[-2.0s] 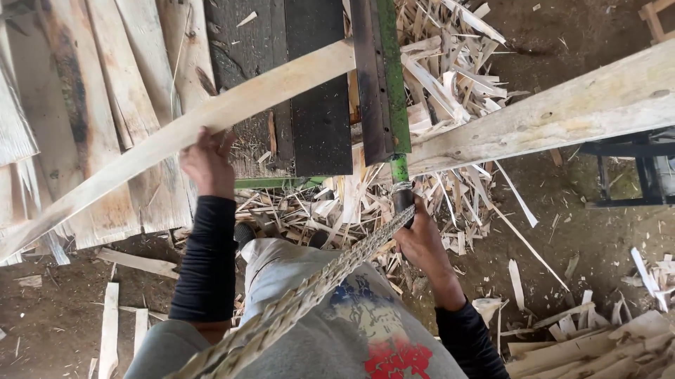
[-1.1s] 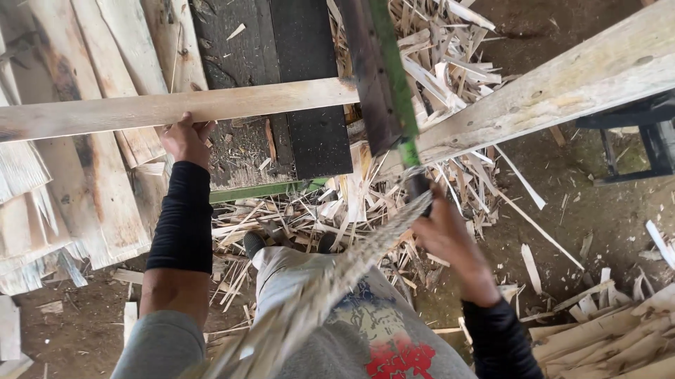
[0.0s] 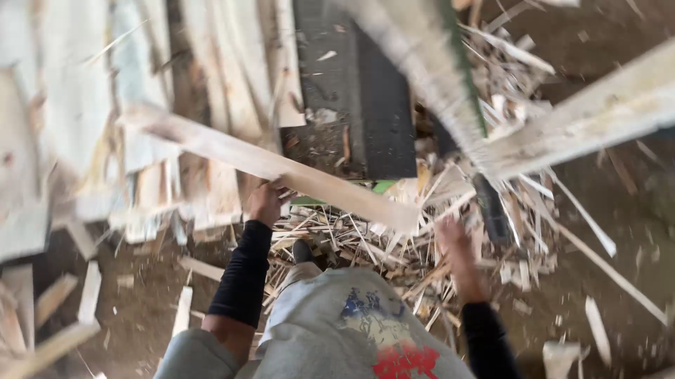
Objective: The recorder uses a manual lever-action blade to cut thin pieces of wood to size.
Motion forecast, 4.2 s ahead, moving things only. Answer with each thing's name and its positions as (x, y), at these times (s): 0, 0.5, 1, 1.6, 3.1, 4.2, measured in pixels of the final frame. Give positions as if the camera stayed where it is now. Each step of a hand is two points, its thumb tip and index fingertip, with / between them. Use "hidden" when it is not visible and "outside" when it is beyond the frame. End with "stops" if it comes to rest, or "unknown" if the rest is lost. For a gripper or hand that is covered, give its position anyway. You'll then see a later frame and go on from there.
narrow wood veneer strip: (269, 166) (255, 210) outside hidden hidden hidden
wide veneer sheet with dark bark scar: hidden hidden hidden hidden (207, 56) (201, 71)
tapered veneer piece with blue-gray stain: hidden hidden (167, 93) (167, 93) (167, 93) (177, 104)
left hand: (276, 179)/(280, 171) (277, 235)/(278, 231) outside (88, 299)/(99, 295) (105, 255)/(131, 251) (172, 178)/(148, 153)
right hand: (435, 230)/(434, 225) (399, 267)/(395, 264) (45, 321)/(40, 278) (166, 286)/(170, 273) (197, 174)/(203, 164) (185, 128)/(190, 127)

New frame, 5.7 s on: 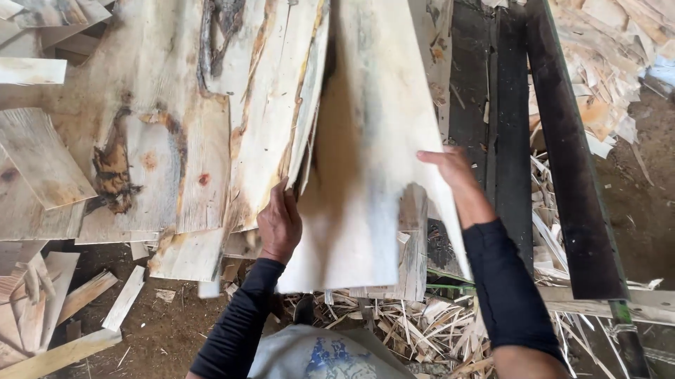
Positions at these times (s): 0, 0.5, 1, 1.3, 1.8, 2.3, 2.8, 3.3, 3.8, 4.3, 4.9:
wide veneer sheet with dark bark scar: (364, 116) (376, 171) (367, 163) (379, 193) (432, 216) (462, 240) (437, 258) (422, 257) (451, 261) (470, 234) (440, 220)
tapered veneer piece with blue-gray stain: (311, 105) (304, 164) stops
left hand: (290, 192)/(287, 180) (313, 281)/(306, 291) (246, 277)/(241, 284) (268, 309)/(269, 308) (303, 346)/(303, 344) (335, 353)/(335, 345) (339, 329)/(327, 337) (302, 352)/(302, 354) (323, 378)/outside (299, 307)/(295, 301) (362, 359)/(342, 341)
right hand: (417, 158)/(418, 156) (467, 242)/(469, 247) (438, 231)/(449, 230) (477, 265)/(477, 264) outside outside (498, 303)/(502, 299) (505, 328)/(509, 320) (527, 372)/(523, 364) (521, 333)/(521, 322) (471, 338)/(468, 332)

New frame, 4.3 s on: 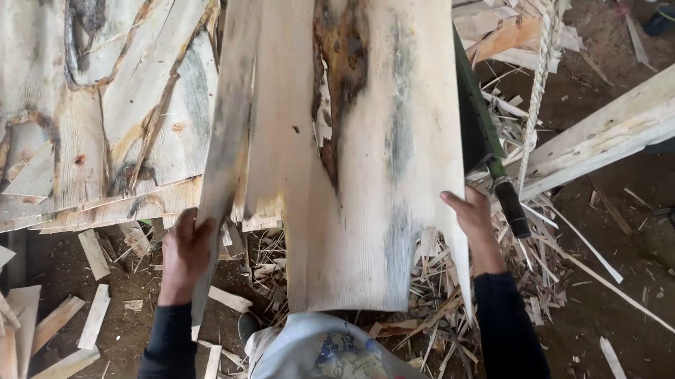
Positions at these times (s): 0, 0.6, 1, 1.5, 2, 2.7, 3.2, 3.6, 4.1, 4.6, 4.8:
wide veneer sheet with dark bark scar: (343, 111) (333, 120) (337, 131) (328, 146) (360, 133) (341, 144) (356, 160) (364, 152) (367, 142) stops
bunch of veneer offcuts: hidden hidden hidden hidden hidden hidden (443, 173) (443, 173) (443, 173) (479, 140) (467, 144)
left hand: (207, 221)/(207, 220) (301, 265)/(292, 263) (301, 266)/(302, 259) (314, 258)/(310, 246) (324, 276)/(325, 264) (353, 228)/(335, 224) (403, 182)/(391, 169) (405, 183)/(395, 166) (413, 180)/(402, 162) stops
right hand: (442, 196)/(448, 191) (422, 232)/(423, 230) (437, 232)/(431, 236) (436, 246)/(436, 243) (457, 243)/(451, 245) (454, 244)/(438, 251) (424, 236)/(428, 243) (417, 229)/(414, 234) (409, 210)/(411, 215) (473, 136)/(471, 142) (456, 160)/(451, 168)

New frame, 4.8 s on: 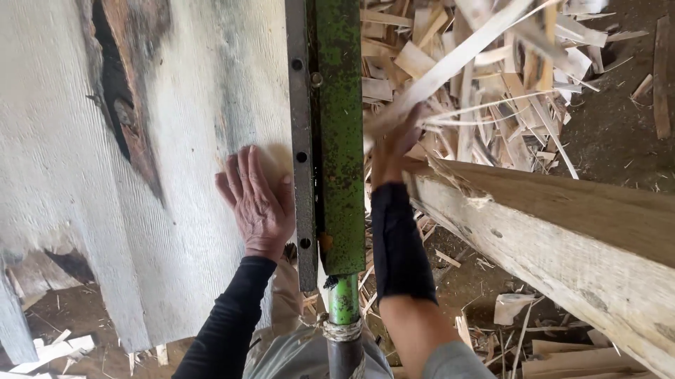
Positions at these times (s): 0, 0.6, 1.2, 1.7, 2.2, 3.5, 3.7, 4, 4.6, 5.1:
wide veneer sheet with dark bark scar: (137, 137) (146, 119) (149, 111) (138, 109) (131, 114) (166, 76) (169, 85) (152, 88) (139, 110) (145, 101)
left hand: (284, 176)/(249, 148) (278, 179)/(262, 148) (270, 179)/(264, 148) (289, 175)/(258, 144) (289, 187)/(258, 157) (165, 272)/(169, 267) (164, 277)/(166, 270) (168, 281)/(166, 270) (172, 298)/(165, 282) (165, 300)/(171, 283)
right hand: (421, 104)/(420, 107) (357, 135)/(358, 151) (420, 88)/(419, 94) (356, 132)/(377, 137) (359, 241)/(350, 215) (414, 347)/(410, 291) (404, 297)/(499, 267) (459, 163)/(470, 143) (401, 225)/(500, 229) (415, 169)/(438, 152)

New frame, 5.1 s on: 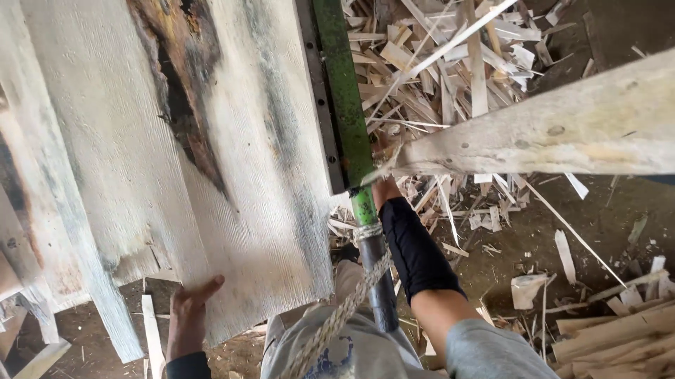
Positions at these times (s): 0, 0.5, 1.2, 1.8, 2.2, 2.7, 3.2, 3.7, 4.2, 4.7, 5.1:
green lever blade with handle: (337, 93) (337, 93) (337, 93) (337, 93) (337, 93) (337, 93) (342, 77) (331, 55) (320, 73) (318, 60) (322, 59)
wide veneer sheet with dark bark scar: (190, 132) (190, 134) (191, 135) (185, 145) (191, 149) (214, 149) (195, 150) (178, 116) (178, 78) (173, 59) (163, 50)
left hand: (218, 291)/(220, 280) (222, 278)/(213, 282) (221, 283)/(212, 283) (213, 293)/(207, 282) (223, 294)/(220, 286) (246, 287)/(244, 275) (217, 292)/(207, 285) (193, 264)/(177, 243) (185, 231)/(189, 219) (183, 226)/(165, 214) (169, 225)/(137, 209)
right hand: (396, 144)/(410, 132) (376, 68)/(377, 67) (373, 114)/(382, 106) (384, 247)/(382, 253) (424, 296)/(439, 268) (399, 231)/(397, 231) (414, 279)/(390, 246) (357, 304)/(378, 245) (346, 302)/(371, 241) (339, 305)/(370, 245) (343, 304)/(376, 244)

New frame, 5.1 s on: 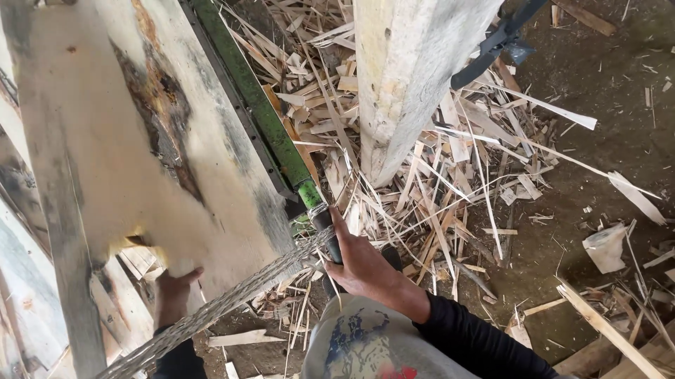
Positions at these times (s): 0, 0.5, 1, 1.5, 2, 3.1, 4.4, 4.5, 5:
green lever blade with handle: (253, 97) (257, 105) (248, 108) (247, 105) (277, 93) (260, 90) (235, 90) (238, 95) (241, 99)
wide veneer sheet with dark bark scar: (163, 142) (171, 147) (166, 147) (167, 143) (165, 153) (213, 179) (191, 151) (192, 156) (194, 160)
left hand: (201, 268)/(177, 264) (202, 265)/(190, 255) (208, 268)/(199, 260) (206, 265)/(196, 256) (209, 260)/(207, 253) (247, 308)/(251, 297) (235, 299)/(239, 289) (243, 300)/(244, 292) (230, 307)/(225, 300)
right hand: (326, 267)/(336, 209) (325, 266)/(336, 212) (325, 261)/(333, 207) (319, 259)/(330, 210) (350, 234)/(339, 212) (322, 252)/(323, 225) (306, 259)/(316, 213) stops

